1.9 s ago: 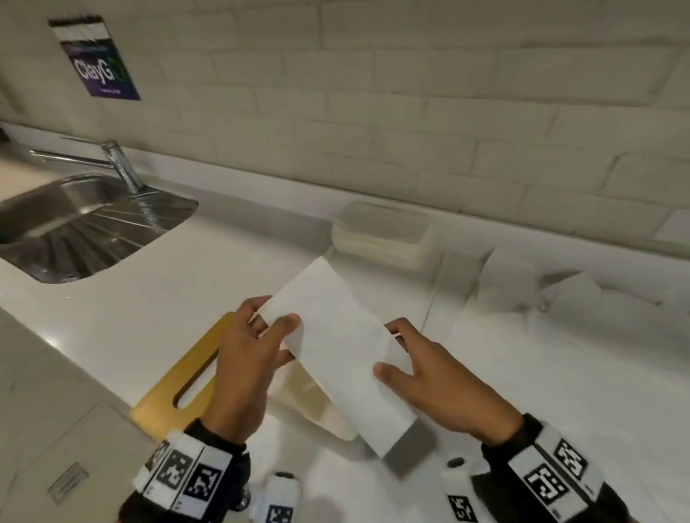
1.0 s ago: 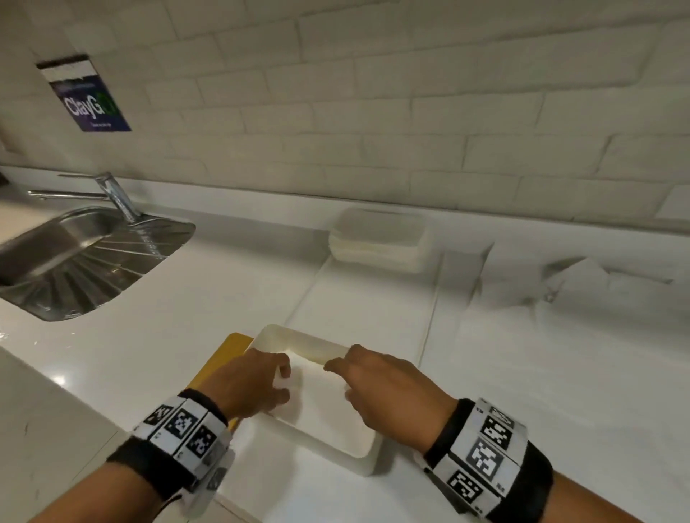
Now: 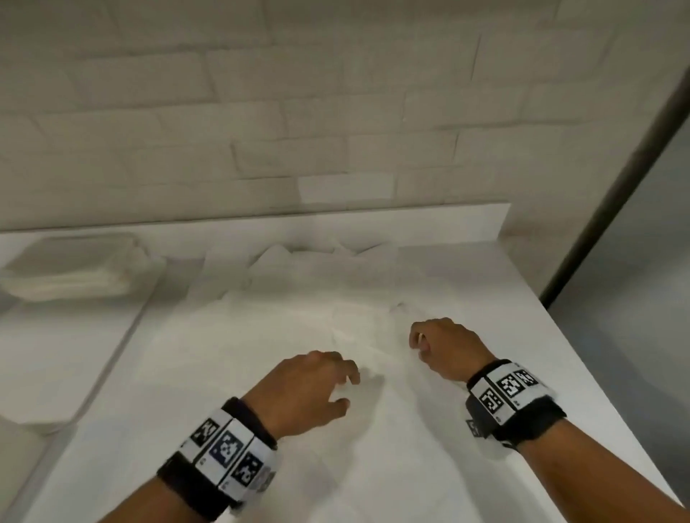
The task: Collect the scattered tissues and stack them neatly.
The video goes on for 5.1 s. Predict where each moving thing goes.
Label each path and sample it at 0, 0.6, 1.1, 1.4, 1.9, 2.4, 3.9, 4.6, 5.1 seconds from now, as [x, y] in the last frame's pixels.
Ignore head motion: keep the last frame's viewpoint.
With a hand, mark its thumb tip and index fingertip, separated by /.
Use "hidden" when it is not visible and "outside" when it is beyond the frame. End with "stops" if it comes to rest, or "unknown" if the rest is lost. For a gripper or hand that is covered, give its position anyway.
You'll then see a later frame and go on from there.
white folded tissues: hidden [449, 408] [346, 358] [275, 363] [157, 415] [76, 450] [97, 429] [101, 414] [139, 389]
left hand: [353, 398]/[364, 376] [444, 407]/[447, 409] [320, 314]/[309, 317] [248, 336]/[249, 334] [150, 344]/[144, 367] [50, 380]/[53, 376] [50, 388]/[30, 358] [15, 352]/[85, 366] [89, 374]/[127, 353]
right hand: [425, 352]/[413, 348] [461, 342]/[451, 339] [456, 372]/[442, 347] [444, 339]/[450, 344] [144, 378]/[161, 385] [57, 388]/[83, 365] [79, 392]/[103, 377] [65, 367]/[85, 358] [130, 371]/[154, 366]

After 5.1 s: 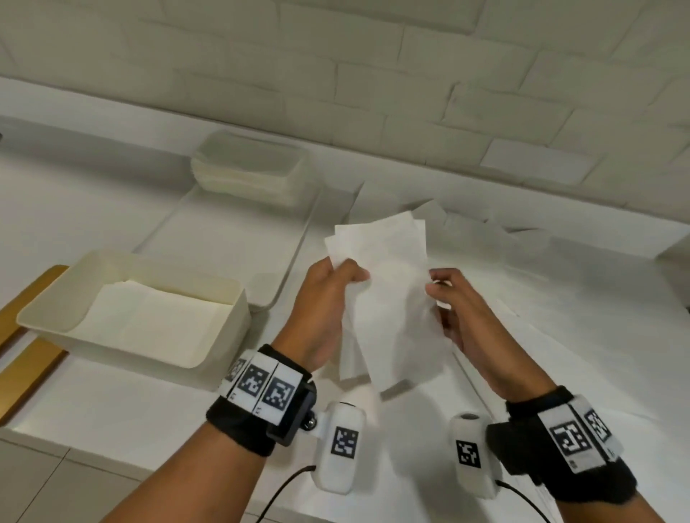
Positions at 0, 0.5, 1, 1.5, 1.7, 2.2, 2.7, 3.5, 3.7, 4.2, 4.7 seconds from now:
white folded tissues: [388, 300] [419, 286] [374, 284] [140, 297] [152, 318] stops
white folded tissue: hidden hidden hidden hidden hidden hidden [579, 330] outside outside [687, 328] [641, 345]
white folded tissue: hidden hidden hidden hidden hidden hidden hidden [610, 372] [562, 288] [570, 331] [577, 350]
left hand: [367, 274]/[370, 264] [399, 275]/[407, 249] [366, 264]/[360, 230] [69, 276]/[43, 218] [99, 319]/[104, 259] [144, 313]/[138, 292] [519, 361]/[524, 347] [593, 355]/[598, 353] [573, 280]/[554, 281] [581, 305]/[584, 297] [574, 303]/[565, 298]
right hand: [422, 282]/[418, 284] [426, 297]/[428, 266] [387, 305]/[385, 271] [184, 281]/[170, 261] [180, 303]/[173, 284] [480, 292]/[473, 273] [573, 329]/[565, 329] outside outside [649, 348]/[654, 283] [579, 352]/[611, 295]

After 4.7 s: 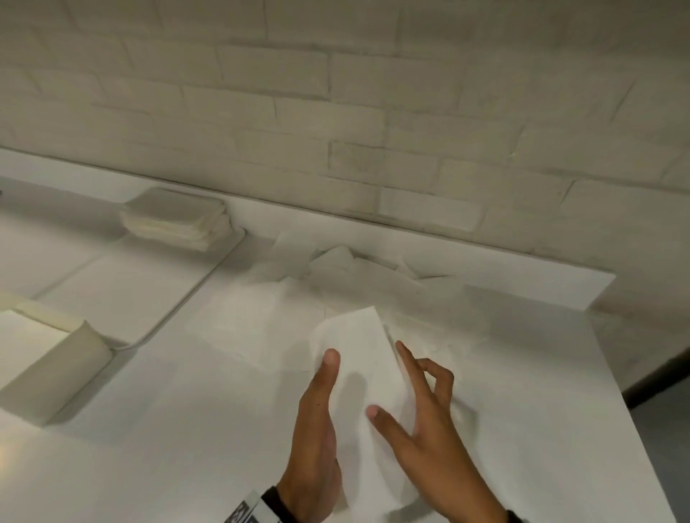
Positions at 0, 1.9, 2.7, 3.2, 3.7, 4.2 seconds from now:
white folded tissue: [367, 399] hidden [13, 350] stops
white folded tissues: hidden hidden [311, 400] [287, 422] [333, 451] [326, 458]
left hand: [344, 350]/[368, 347] [141, 316]/[154, 294] [310, 357]/[307, 375] [259, 375]/[278, 375] [319, 417]/[338, 404] [314, 406]/[345, 404]
right hand: [368, 407]/[401, 344] [402, 479]/[395, 425] [411, 425]/[403, 427] [393, 409]/[387, 414] [356, 405]/[354, 416] [339, 458]/[349, 458]

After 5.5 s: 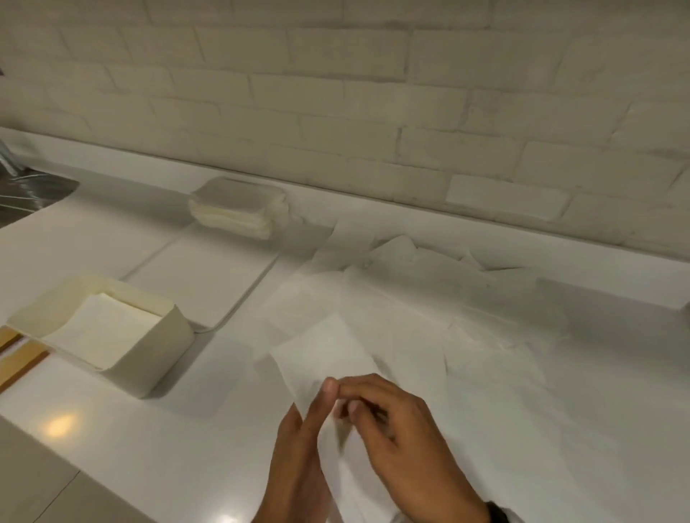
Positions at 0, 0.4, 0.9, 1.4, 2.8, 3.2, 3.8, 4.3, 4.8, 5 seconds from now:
white folded tissues: [336, 394] [282, 382] [268, 354] [95, 295] hidden hidden hidden hidden hidden hidden
white folded tissues: hidden hidden hidden hidden [444, 522] outside [496, 493] [511, 496] outside [527, 519]
left hand: [349, 386]/[359, 390] [268, 362]/[283, 352] [239, 350]/[253, 332] [13, 266]/outside outside [481, 497]/[473, 507] [445, 411]/[448, 422] [407, 469]/[423, 465] [499, 484]/[524, 516] [515, 482]/[497, 478]
right hand: [354, 399]/[328, 402] [283, 365]/[289, 348] [254, 368]/[265, 315] [118, 294]/[115, 269] outside/[484, 473] [565, 518]/[516, 471] [554, 485]/[533, 447] outside [553, 461]/[578, 389] [508, 455]/[528, 389]

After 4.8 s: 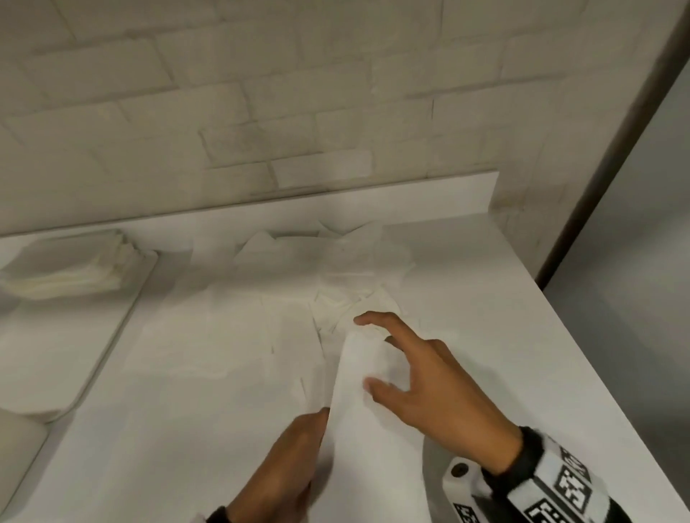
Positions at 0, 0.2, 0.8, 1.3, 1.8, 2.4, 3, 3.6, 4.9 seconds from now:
white folded tissues: [372, 431] [358, 436] [243, 452] [285, 419] [289, 431] [227, 438] [145, 377] [130, 403] outside
left hand: [352, 416]/[375, 431] [348, 409]/[357, 411] [229, 436]/[237, 435] [272, 395]/[269, 398] [286, 422]/[287, 416] [175, 399]/[233, 410] [81, 408]/[73, 378] [67, 414]/[58, 405] outside
right hand: [360, 379]/[355, 315] [335, 392]/[335, 330] [350, 358]/[354, 363] [368, 430]/[370, 399] [367, 398]/[359, 394] [199, 428]/[233, 409] [124, 412]/[107, 354] [111, 417]/[79, 407] outside

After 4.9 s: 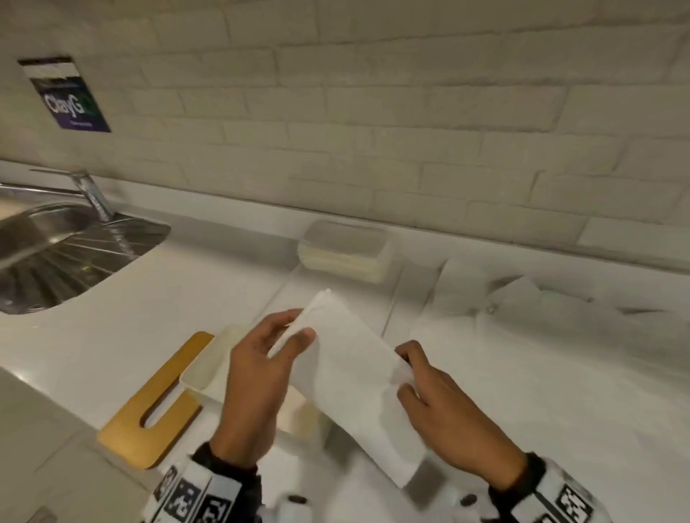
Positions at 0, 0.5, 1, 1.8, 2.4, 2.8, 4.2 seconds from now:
white folded tissues: [356, 383] [274, 392] hidden hidden hidden hidden hidden
left hand: [311, 334]/[312, 315] [222, 362]/[231, 344] [388, 352]/[395, 327] outside outside outside outside
right hand: [400, 380]/[390, 369] [355, 355]/[339, 331] outside outside outside outside outside

